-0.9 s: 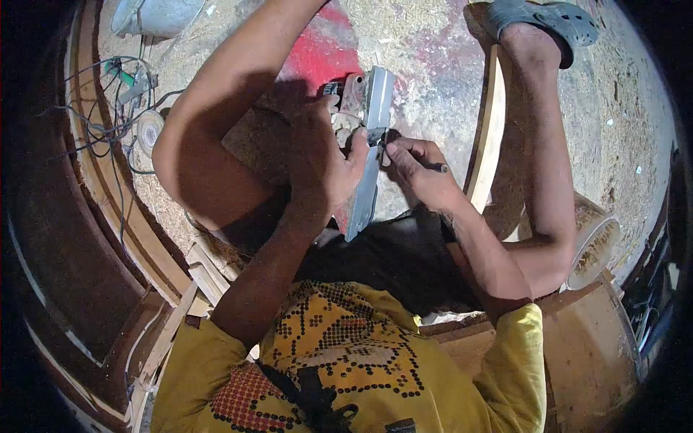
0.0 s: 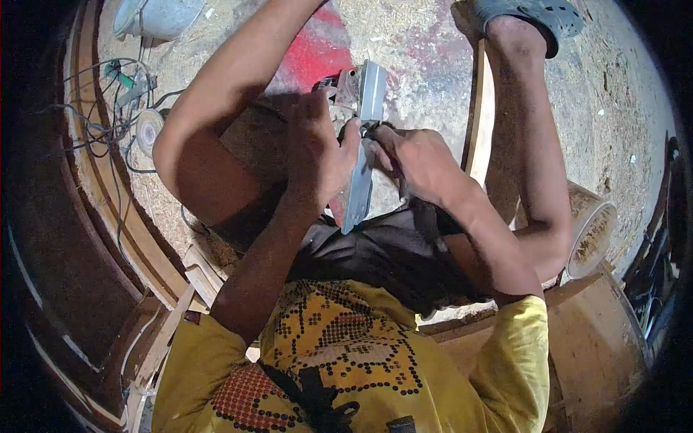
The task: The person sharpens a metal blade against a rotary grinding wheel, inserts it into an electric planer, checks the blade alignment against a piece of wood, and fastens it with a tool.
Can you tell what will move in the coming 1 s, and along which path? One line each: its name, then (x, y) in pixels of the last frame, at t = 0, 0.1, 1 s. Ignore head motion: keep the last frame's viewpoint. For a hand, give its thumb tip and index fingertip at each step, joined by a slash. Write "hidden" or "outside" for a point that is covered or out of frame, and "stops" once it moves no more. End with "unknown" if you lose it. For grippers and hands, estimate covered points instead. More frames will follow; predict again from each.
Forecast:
left hand: (352, 123)/(331, 96) (352, 123)/(331, 95) (459, 170)/(474, 136)
right hand: (383, 153)/(390, 147) (380, 147)/(390, 143) (383, 177)/(387, 162)

